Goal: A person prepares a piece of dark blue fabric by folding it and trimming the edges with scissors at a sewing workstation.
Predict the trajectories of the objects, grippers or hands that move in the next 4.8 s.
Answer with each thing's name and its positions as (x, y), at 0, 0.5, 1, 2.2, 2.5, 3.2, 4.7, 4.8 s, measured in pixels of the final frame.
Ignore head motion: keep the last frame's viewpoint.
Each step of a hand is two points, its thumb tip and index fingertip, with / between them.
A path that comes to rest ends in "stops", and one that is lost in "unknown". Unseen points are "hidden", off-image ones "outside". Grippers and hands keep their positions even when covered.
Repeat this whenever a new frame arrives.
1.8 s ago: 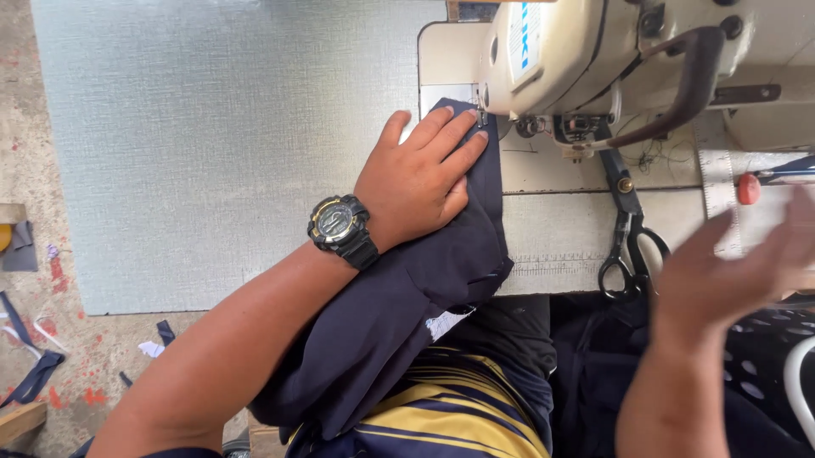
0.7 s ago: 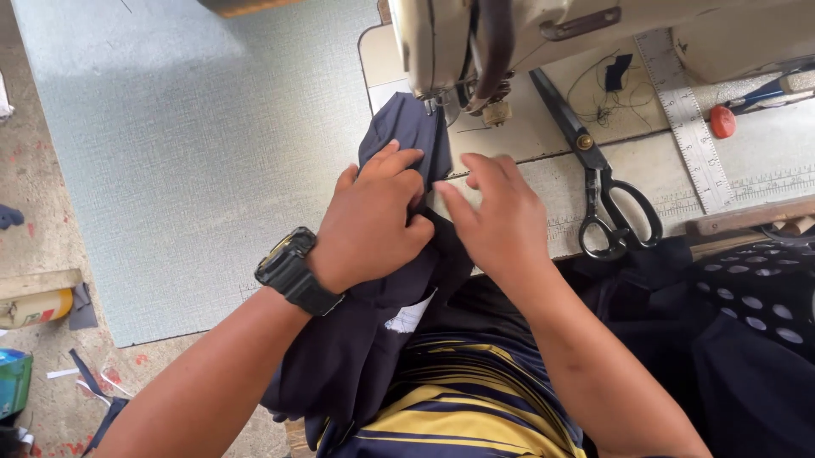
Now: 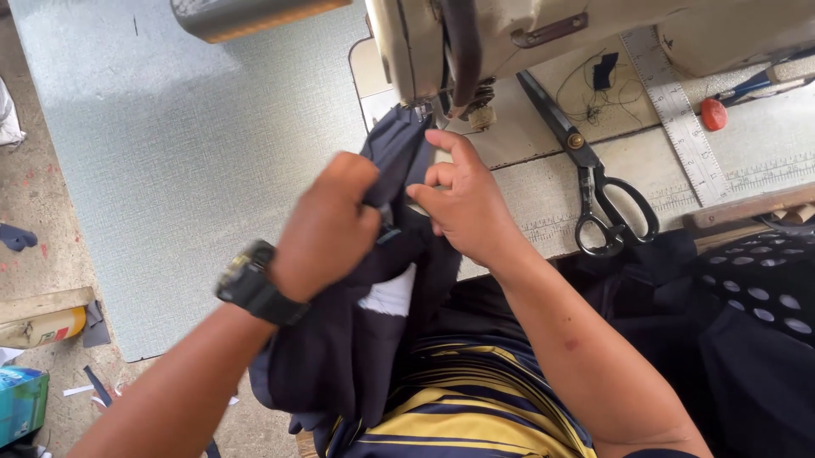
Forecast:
dark blue fabric garment: (369, 274) (347, 261) (341, 251) (358, 260) (378, 298) (395, 299) (356, 265) (349, 259)
left hand: (363, 210)/(374, 194) (328, 156)/(342, 153) (326, 145)/(327, 144) (351, 150)/(352, 137) (418, 206)/(415, 204) (433, 225)/(434, 213) (421, 169)/(421, 162) (426, 173)/(421, 159)
right hand: (414, 190)/(427, 138) (424, 201)/(425, 171) (406, 144)/(407, 134) (416, 177)/(429, 156) (429, 221)/(427, 214) (441, 220)/(452, 223) (384, 264)/(384, 264) (358, 284)/(349, 284)

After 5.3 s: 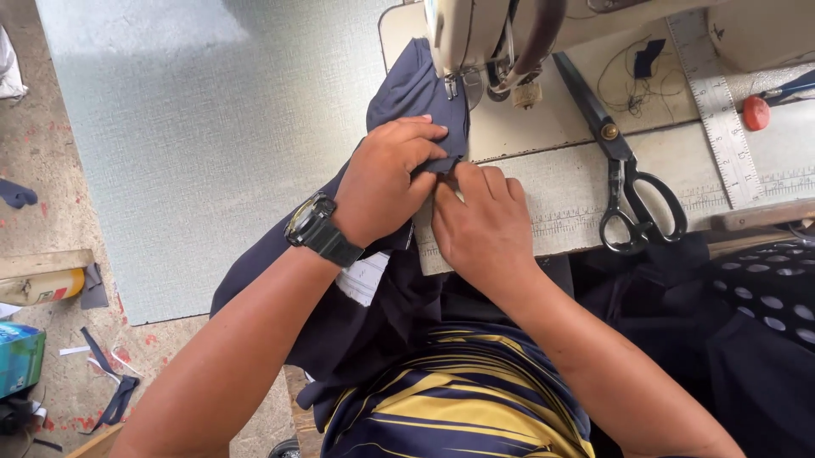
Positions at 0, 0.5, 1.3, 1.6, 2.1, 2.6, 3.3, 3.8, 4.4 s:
dark blue fabric garment: (363, 261) (338, 240) (362, 285) (370, 279) (375, 290) (342, 232) (371, 246) (377, 251) (371, 243)
left hand: (433, 167)/(443, 159) (455, 185)/(453, 177) (455, 178)/(450, 169) (454, 167)/(451, 164) (460, 165)/(452, 167) (458, 167)/(455, 159) (438, 130)/(452, 131) (437, 129)/(434, 147) (434, 124)/(441, 127)
right hand: (440, 193)/(444, 188) (466, 208)/(473, 203) (466, 186)/(471, 172) (468, 196)/(473, 189) (462, 205)/(470, 198) (464, 196)/(477, 205) (471, 154)/(474, 146) (457, 165)/(461, 156) (472, 142)/(467, 158)

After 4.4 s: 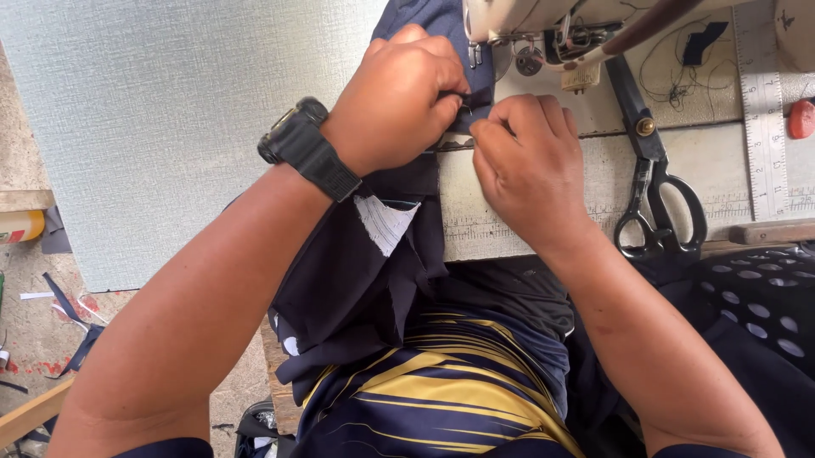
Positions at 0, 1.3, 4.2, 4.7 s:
dark blue fabric garment: (369, 229) (375, 261) (372, 211) (376, 202)
left hand: (453, 98)/(460, 102) (453, 112)/(453, 140) (444, 81)/(454, 42) (423, 53)/outside
right hand: (497, 125)/(489, 144) (481, 160)/(481, 148) unknown

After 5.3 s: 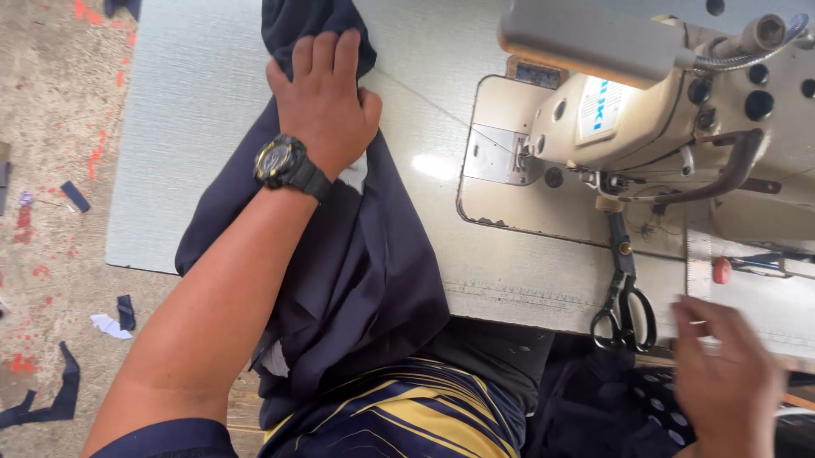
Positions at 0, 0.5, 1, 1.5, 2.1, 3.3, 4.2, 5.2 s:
dark blue fabric garment: (344, 235) (311, 295) (302, 318) (293, 310) (330, 342) (336, 339) (359, 337) (358, 325)
black tailor's scissors: (623, 275) (610, 289) (396, 284) (444, 293) (482, 307) (462, 325) (619, 280) (609, 264)
left hand: (365, 92)/(356, 40) (335, 182)/(333, 155) (342, 196)/(326, 164) (349, 212)/(337, 199) (401, 298)/(405, 261) (400, 291)/(401, 266) (400, 293)/(402, 274) (404, 290)/(406, 271)
right hand: (671, 323)/(684, 298) (588, 350)/(623, 299) (397, 352)/(409, 298) (437, 374)/(454, 312) (474, 386)/(492, 324) (471, 400)/(475, 342) (593, 325)/(622, 294) (523, 414)/(527, 383)

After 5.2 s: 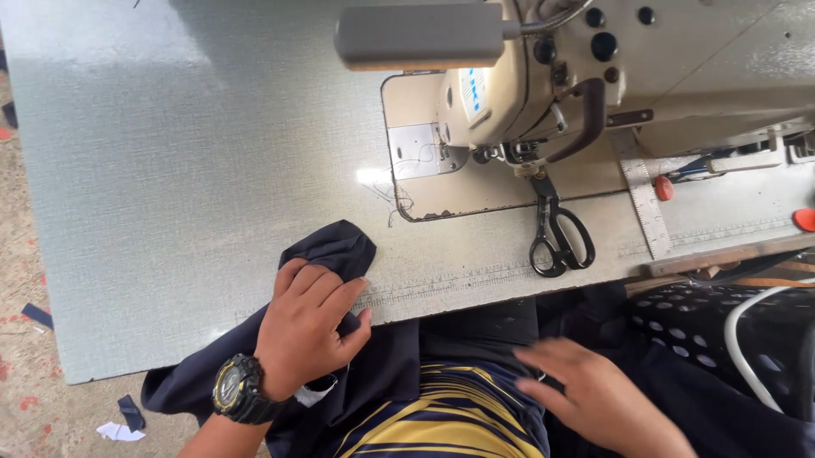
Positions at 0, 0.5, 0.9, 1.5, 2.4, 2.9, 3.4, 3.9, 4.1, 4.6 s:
dark blue fabric garment: (331, 356) (328, 361) (336, 325) (350, 362) (338, 431) (308, 380) (323, 356) (328, 317) (323, 332) (355, 355)
left hand: (367, 307)/(363, 288) (343, 330)/(356, 287) (334, 323)/(338, 313) (361, 394)/(349, 378) outside/(272, 442) (309, 380)/(311, 335) (240, 297)/(255, 280) (164, 269)/(158, 262) (376, 413)/(313, 359) outside
right hand: (522, 381)/(518, 350) (311, 135)/(300, 88) (367, 348)/(375, 294) (379, 391)/(373, 379) (343, 385)/(347, 370) (381, 337)/(370, 270) (420, 325)/(426, 308) (399, 293)/(403, 294) (396, 277)/(404, 292) (530, 280)/(522, 302)

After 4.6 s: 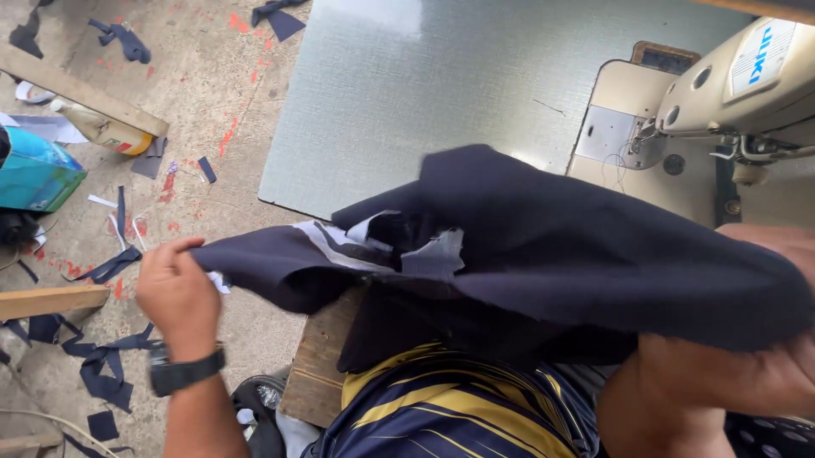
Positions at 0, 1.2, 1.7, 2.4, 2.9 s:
dark blue fabric garment: (497, 261) (467, 270) (468, 289) (349, 260) (413, 218)
left hand: (186, 272)/(202, 243) (283, 273)/(283, 249) (355, 312)/(326, 265) (19, 305)/(25, 271) outside
right hand: (738, 242)/(706, 268) (636, 328)/(625, 248) (638, 289)/(610, 245) (496, 305)/(467, 267) (524, 327)/(507, 320)

